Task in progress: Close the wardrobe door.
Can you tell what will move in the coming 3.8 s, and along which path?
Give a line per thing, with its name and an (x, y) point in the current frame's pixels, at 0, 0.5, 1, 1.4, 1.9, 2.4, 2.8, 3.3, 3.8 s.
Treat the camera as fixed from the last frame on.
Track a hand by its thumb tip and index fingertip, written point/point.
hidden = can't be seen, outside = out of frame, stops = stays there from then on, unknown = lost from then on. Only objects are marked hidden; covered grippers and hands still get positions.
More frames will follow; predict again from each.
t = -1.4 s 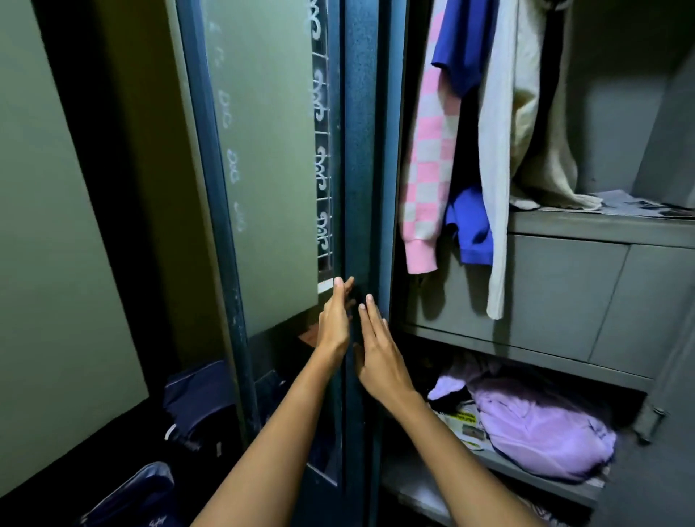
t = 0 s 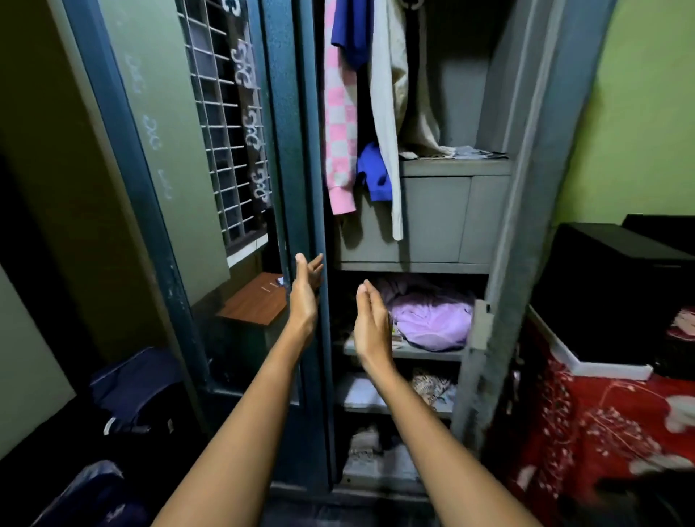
dark teal metal wardrobe door: (532, 234) (494, 274) (483, 271) (440, 261) (415, 243) (420, 245) stops
left hand: (297, 256)/(323, 254) (491, 332)/(456, 281) (485, 354)/(501, 298) (377, 327)/(383, 267) (329, 282)/(319, 241) (328, 261)/(318, 226) (332, 260)/(323, 223) stops
right hand: (361, 287)/(364, 279) (534, 409)/(514, 383) (497, 406)/(492, 344) (413, 365)/(419, 316) (348, 314)/(363, 281) (345, 288)/(358, 266) (345, 275)/(358, 259) (357, 288)/(350, 260) (351, 293)/(348, 266)

